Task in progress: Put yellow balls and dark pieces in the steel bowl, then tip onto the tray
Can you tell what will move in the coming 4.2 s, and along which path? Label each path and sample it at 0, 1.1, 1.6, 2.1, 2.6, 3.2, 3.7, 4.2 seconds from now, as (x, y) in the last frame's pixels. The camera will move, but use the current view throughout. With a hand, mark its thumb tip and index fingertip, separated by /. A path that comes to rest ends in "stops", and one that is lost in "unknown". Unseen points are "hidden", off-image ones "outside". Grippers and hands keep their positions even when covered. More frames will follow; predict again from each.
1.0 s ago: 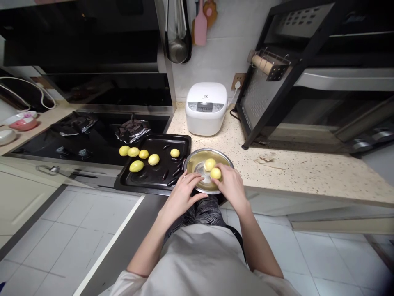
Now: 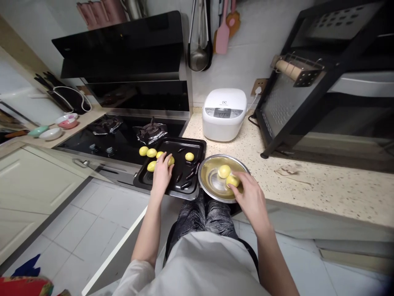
yellow ball: (170, 160) (215, 173) stops
yellow ball: (190, 156) (190, 156) (190, 156) (191, 155) (192, 153) (214, 182) (216, 185) (222, 185)
left hand: (172, 164)/(173, 155) (213, 180)/(218, 169) (214, 178)/(215, 170) (194, 159)/(200, 151) (192, 156)/(197, 151) (214, 186)/(216, 180) (214, 188)/(216, 180) (176, 167)/(176, 159)
right hand: (231, 181)/(230, 176) (233, 185)/(230, 182) (225, 194)/(220, 188) (228, 193)/(222, 188) (229, 193)/(223, 188) (228, 193)/(223, 188) stops

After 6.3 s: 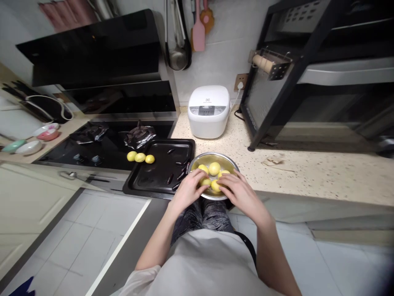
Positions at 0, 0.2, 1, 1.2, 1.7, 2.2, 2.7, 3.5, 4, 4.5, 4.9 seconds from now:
yellow ball: (140, 157) (140, 157) (144, 158) (162, 162) (215, 175) (215, 175) (213, 173) (215, 174) stops
yellow ball: (150, 159) (150, 159) (158, 160) (163, 160) (180, 166) stops
left hand: (210, 185)/(212, 181) (190, 172)/(193, 168) (154, 162)/(161, 156) (164, 163)/(168, 156) (215, 179)/(220, 169) (216, 179)/(217, 171) (215, 178)/(216, 169) (213, 178)/(215, 171) stops
right hand: (222, 186)/(215, 186) (225, 188)/(219, 185) (227, 188)/(222, 187) (226, 188)/(219, 186) (227, 178)/(219, 171) (224, 181)/(218, 173) (224, 181)/(215, 174) (227, 180)/(222, 170) (218, 182)/(217, 179) (218, 187)/(219, 184) (219, 182)/(219, 183)

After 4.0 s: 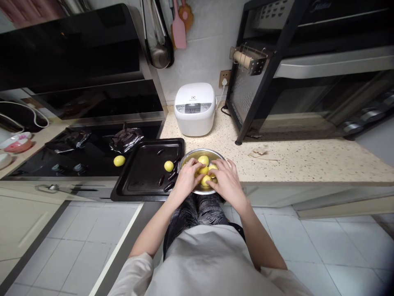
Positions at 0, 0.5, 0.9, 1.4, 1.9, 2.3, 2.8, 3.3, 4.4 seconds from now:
yellow ball: (169, 166) (169, 166) (169, 166) (169, 166) (169, 166) (169, 165) (170, 163) (208, 170) (214, 172)
left hand: (203, 174)/(206, 168) (202, 175)/(206, 167) (203, 174)/(205, 169) (204, 174)/(205, 169) (206, 175)/(205, 171) (173, 163)/(176, 155) (172, 165)/(173, 158) (212, 175)/(211, 165) (215, 183)/(208, 177)
right hand: (208, 178)/(207, 175) (208, 183)/(209, 180) (209, 178)/(209, 179) (218, 171)/(211, 162) (216, 171)/(210, 166) (216, 173)/(211, 168) (219, 172)/(213, 167) (216, 175)/(206, 165) (215, 177)/(208, 169)

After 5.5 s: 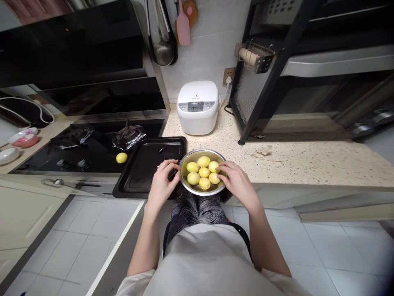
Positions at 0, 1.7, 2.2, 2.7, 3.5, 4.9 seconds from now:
left hand: (179, 172)/(182, 171) (199, 169)/(204, 166) (194, 165)/(203, 167) (186, 162)/(195, 161) (167, 162)/(173, 160) (167, 177)/(170, 173)

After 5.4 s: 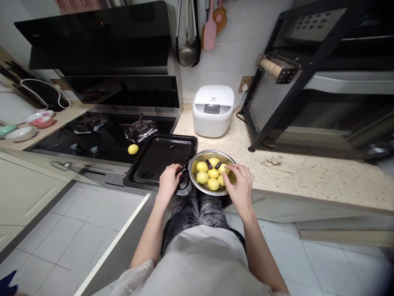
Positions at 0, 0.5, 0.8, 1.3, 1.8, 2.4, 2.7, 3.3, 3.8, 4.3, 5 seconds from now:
dark oblong piece: (183, 171) (205, 168) stops
dark oblong piece: hidden hidden hidden hidden (178, 178) (211, 176) stops
dark oblong piece: hidden hidden hidden hidden hidden hidden hidden (185, 164) (183, 162) (205, 175) (222, 173)
left hand: (180, 173)/(183, 171) (202, 168)/(206, 169) (203, 169)/(209, 170) (180, 176)/(181, 173) (177, 181)/(182, 173) (209, 179)/(213, 171) (210, 179)/(214, 171) (185, 167)/(186, 166) (179, 167)/(182, 165) (199, 180)/(201, 178) (191, 171)/(192, 169)
right hand: (225, 173)/(224, 169) (227, 176)/(225, 173) (228, 176)/(227, 173) (225, 177)/(224, 174) (227, 179)/(225, 176) (224, 181)/(222, 178) (226, 179)/(223, 177) (224, 178)/(221, 176) (226, 179)/(223, 177) (218, 184)/(212, 173) (226, 176)/(220, 172)

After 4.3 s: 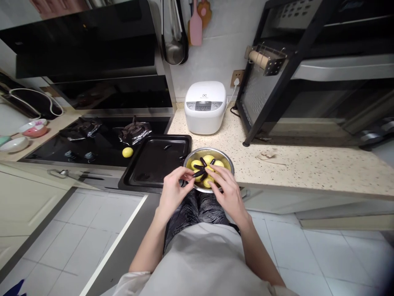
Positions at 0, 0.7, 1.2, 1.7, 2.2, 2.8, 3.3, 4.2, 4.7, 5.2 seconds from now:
dark oblong piece: (198, 173) (216, 170) stops
dark oblong piece: hidden hidden hidden (180, 162) (202, 173) (212, 173) stops
dark oblong piece: hidden hidden hidden hidden hidden hidden hidden (199, 155) (208, 162) (209, 161)
left hand: (192, 178)/(194, 177) (185, 170)/(186, 168) (174, 168)/(175, 165) (179, 167)/(180, 164) (197, 176)/(199, 173) (196, 176)/(200, 176) (178, 162)/(182, 161) (197, 161)/(198, 154) (208, 164)/(209, 157) (190, 155)/(193, 152)
right hand: (211, 181)/(204, 171) (220, 172)/(214, 169) (220, 173)/(216, 170) (220, 174)/(217, 172) (214, 179)/(207, 170) (216, 177)/(215, 177) (216, 179)/(214, 180) (218, 178)/(215, 180) (220, 178)/(217, 181) (220, 178)/(218, 180)

